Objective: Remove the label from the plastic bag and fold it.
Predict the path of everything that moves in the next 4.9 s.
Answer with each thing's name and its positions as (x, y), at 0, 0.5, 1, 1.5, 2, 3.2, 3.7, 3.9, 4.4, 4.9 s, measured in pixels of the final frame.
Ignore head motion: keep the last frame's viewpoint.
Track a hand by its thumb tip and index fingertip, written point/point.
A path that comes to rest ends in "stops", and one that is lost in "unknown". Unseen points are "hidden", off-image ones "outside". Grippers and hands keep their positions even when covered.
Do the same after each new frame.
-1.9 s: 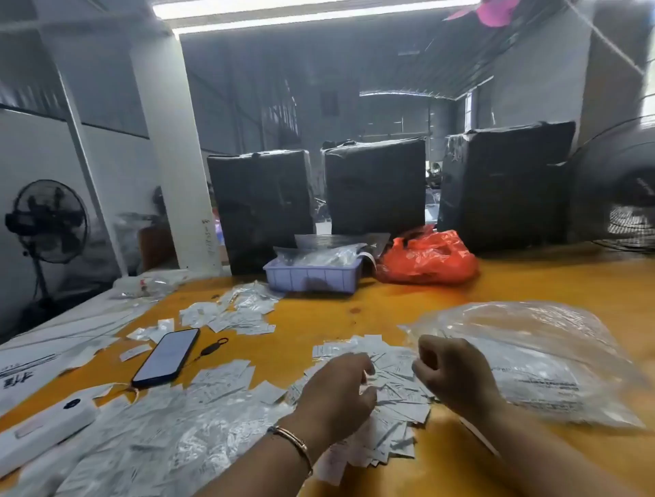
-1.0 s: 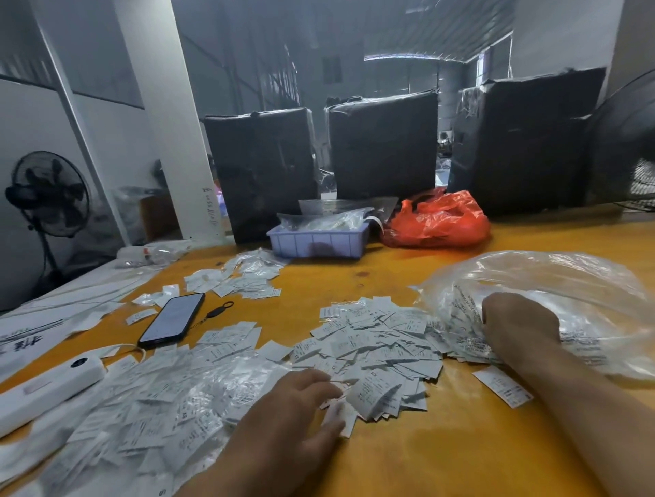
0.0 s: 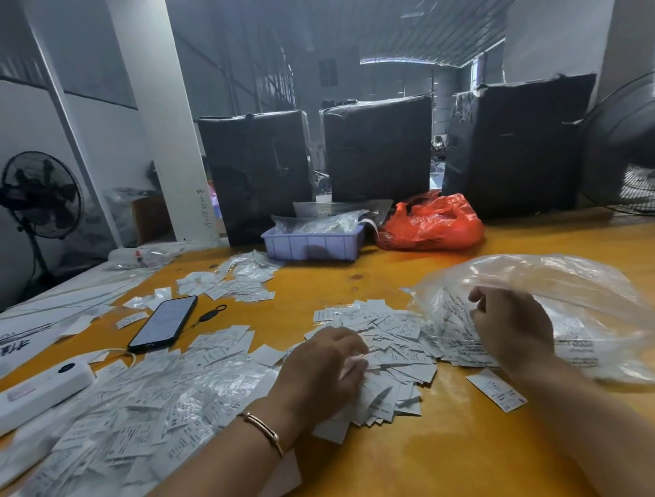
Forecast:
white printed label: (366, 396) (366, 396) (366, 396) (364, 399) (363, 401) (393, 337) (394, 327) (388, 320) stops
small clear plastic pouch: (475, 299) (364, 340) (391, 340) (366, 347) (342, 348) (354, 351) (353, 349) (353, 353) (357, 355) (357, 358)
left hand: (368, 351)/(371, 340) (377, 364)/(367, 318) (326, 351)/(315, 322) (372, 362)/(366, 318) (336, 357)/(339, 356) (351, 357)/(351, 355) (346, 356)/(351, 358) (351, 362)/(350, 363) (357, 364)/(353, 360) (359, 367)/(355, 366)
right hand: (479, 307)/(473, 300) (368, 349)/(375, 328) (389, 350)/(391, 328) (375, 361)/(372, 333) (367, 386)/(356, 380) (396, 332)/(389, 331) (393, 338)/(392, 333) (390, 327)/(388, 324) (392, 333)/(384, 325) (395, 332)/(389, 326)

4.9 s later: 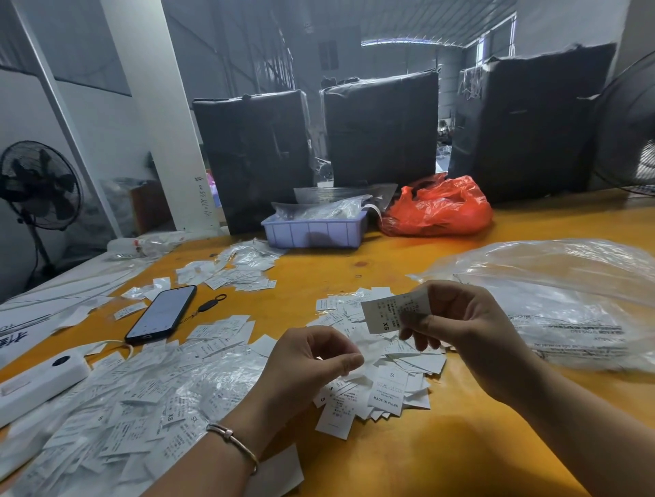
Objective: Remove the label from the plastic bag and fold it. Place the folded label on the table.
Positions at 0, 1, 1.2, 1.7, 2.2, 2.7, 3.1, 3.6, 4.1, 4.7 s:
white printed label: (395, 312) (387, 350) (379, 345) (367, 361) (363, 362) (353, 369) (343, 362) (298, 351) hidden hidden
small clear plastic pouch: (362, 348) (366, 370) (367, 367) (365, 367) (364, 366) (354, 372) (345, 363) (303, 353) hidden hidden
left hand: (363, 358)/(360, 357) (369, 371)/(368, 374) (365, 362)/(364, 370) (366, 364)/(363, 370) (371, 363)/(368, 371) (367, 366)/(367, 366) (357, 340)/(359, 343) (304, 316)/(309, 319) (245, 341)/(251, 344) (339, 358)/(329, 316)
right hand: (403, 322)/(397, 315) (394, 350)/(394, 341) (398, 326)/(395, 327) (385, 348)/(389, 347) (376, 358)/(372, 344) (381, 359)/(364, 352) (384, 352)/(376, 333) (410, 333)/(401, 330) (390, 404)/(371, 362) (376, 395)/(370, 370)

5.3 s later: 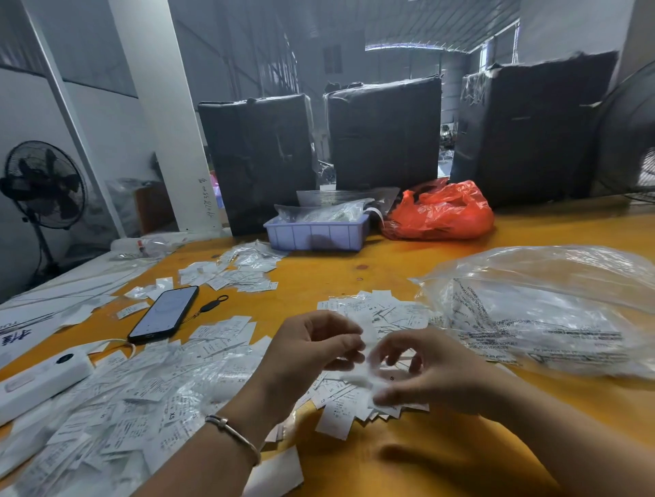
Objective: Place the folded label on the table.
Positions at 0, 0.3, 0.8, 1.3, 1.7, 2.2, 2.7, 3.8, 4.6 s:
white printed label: hidden (392, 390) (399, 377) (404, 369) (400, 343) (417, 327) (398, 308) (377, 349) (346, 370)
small clear plastic pouch: (360, 349) (351, 347) (360, 360) (353, 350) (355, 348) (362, 345) (364, 347) (364, 359) (348, 370)
left hand: (355, 341)/(358, 335) (349, 350)/(354, 332) (359, 351)/(352, 352) (356, 354)/(348, 352) (349, 347)/(349, 343) (355, 340)/(357, 346) (360, 347)/(358, 347) (366, 349)/(362, 350) (368, 351)/(365, 348)
right hand: (372, 398)/(367, 358) (378, 416)/(375, 374) (388, 386)/(378, 361) (403, 364)/(397, 370) (413, 350)/(394, 320) (426, 326)/(400, 316) (408, 312)/(414, 263) (394, 329)/(391, 302) (376, 356)/(365, 337)

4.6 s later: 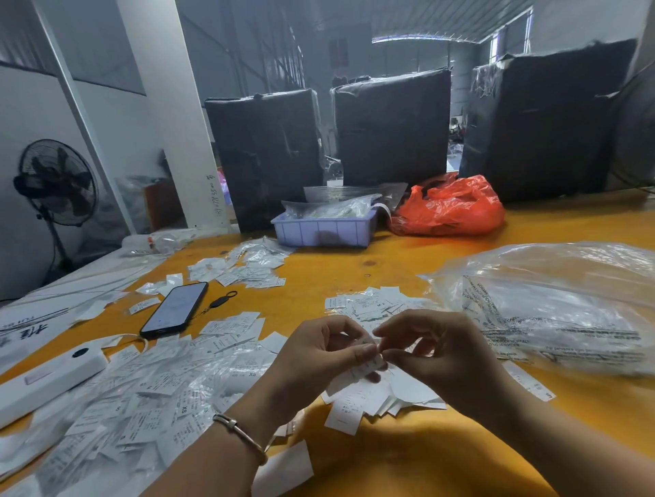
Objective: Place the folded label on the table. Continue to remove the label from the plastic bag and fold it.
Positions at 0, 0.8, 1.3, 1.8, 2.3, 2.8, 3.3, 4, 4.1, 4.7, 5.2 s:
white printed label: (355, 367) hidden hidden (228, 386) stops
white printed label: hidden hidden hidden (386, 353) (389, 351) (391, 342) (384, 339) (398, 329) (398, 344) (384, 344) (404, 302)
small clear plastic pouch: (357, 367) (272, 371) hidden hidden hidden hidden hidden hidden hidden hidden hidden
small clear plastic pouch: hidden hidden hidden (501, 296) (403, 322) (396, 334) (384, 343) (377, 337) (374, 339) (374, 351) (368, 342)
left hand: (377, 348)/(374, 344) (268, 368)/(271, 357) (400, 390)/(398, 349) (390, 351)/(388, 353) (378, 345)/(378, 348) (375, 333)/(382, 334) (374, 348)/(376, 337) (369, 346)/(364, 315) (369, 349)/(369, 319) (376, 378)/(380, 368) (378, 355)/(373, 359)
right hand: (385, 353)/(374, 334) (505, 311)/(502, 292) (514, 306)/(505, 296) (509, 298)/(506, 301) (412, 326)/(401, 324) (403, 344)/(387, 337) (388, 344)/(388, 344) (399, 318)/(386, 323) (393, 325)/(377, 350) (380, 354)/(383, 360) (413, 315)/(420, 293)

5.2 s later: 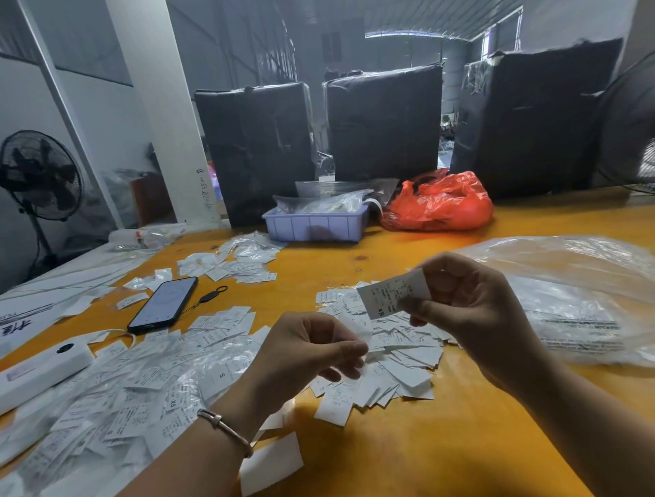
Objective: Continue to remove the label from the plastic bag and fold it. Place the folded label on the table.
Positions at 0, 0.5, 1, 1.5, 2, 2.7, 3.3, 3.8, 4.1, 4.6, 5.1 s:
white printed label: (394, 294) (385, 312) (387, 307) (385, 314) (374, 334) (344, 366) hidden hidden hidden hidden hidden
white printed label: hidden hidden hidden hidden hidden hidden (408, 370) (375, 326) (355, 324) (361, 334) (366, 334)
small clear plastic pouch: (358, 334) (360, 336) (360, 336) (362, 339) (367, 351) (346, 364) (280, 377) hidden hidden hidden hidden
left hand: (367, 346)/(363, 350) (370, 346)/(370, 350) (369, 344)/(367, 349) (372, 347)/(369, 351) (378, 349)/(375, 353) (358, 340)/(361, 336) (288, 337)/(284, 347) (364, 339)/(369, 341) (342, 336)/(348, 352) (349, 345)/(354, 364) (360, 342)/(369, 341)
right hand: (402, 307)/(410, 285) (394, 323)/(395, 310) (395, 318)/(397, 304) (392, 322)/(394, 310) (389, 321)/(383, 301) (396, 323)/(385, 322) (404, 361)/(404, 363) (408, 309)/(410, 311) (501, 304)/(501, 298) (509, 304)/(499, 314) (455, 282)/(455, 282)

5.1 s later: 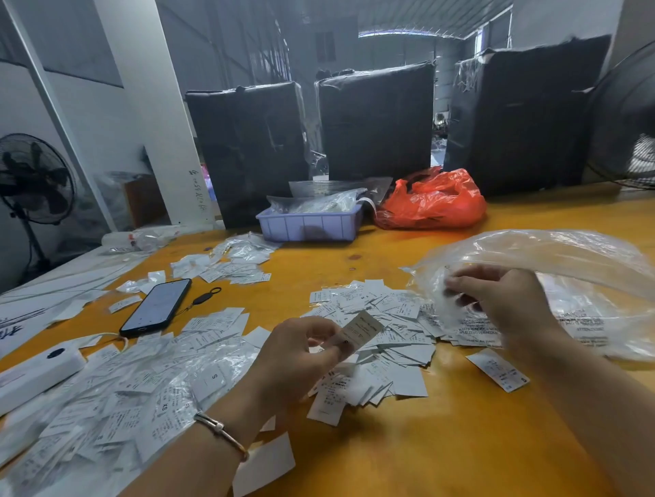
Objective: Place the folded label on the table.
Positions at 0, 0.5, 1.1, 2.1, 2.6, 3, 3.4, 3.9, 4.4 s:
white printed label: (357, 333) (350, 306) (353, 312) (358, 325) (356, 322) (351, 318) (342, 310) (354, 321) (353, 319)
small clear plastic pouch: (446, 289) (378, 316) (374, 325) (375, 340) (376, 333) (375, 326) (377, 321) (374, 333) (375, 329)
left hand: (352, 341)/(361, 340) (355, 327)/(368, 306) (360, 329)/(367, 320) (358, 339)/(362, 336) (359, 337)/(369, 329) (356, 331)/(364, 325) (348, 326)/(356, 319) (361, 332)/(367, 329) (365, 333)/(368, 328)
right hand: (445, 280)/(446, 279) (389, 307)/(374, 304) (384, 313)/(369, 309) (379, 346)/(370, 336) (375, 323)/(379, 340) (380, 317)/(380, 327) (381, 320)/(390, 328) (381, 314)/(372, 330) (383, 311)/(378, 320)

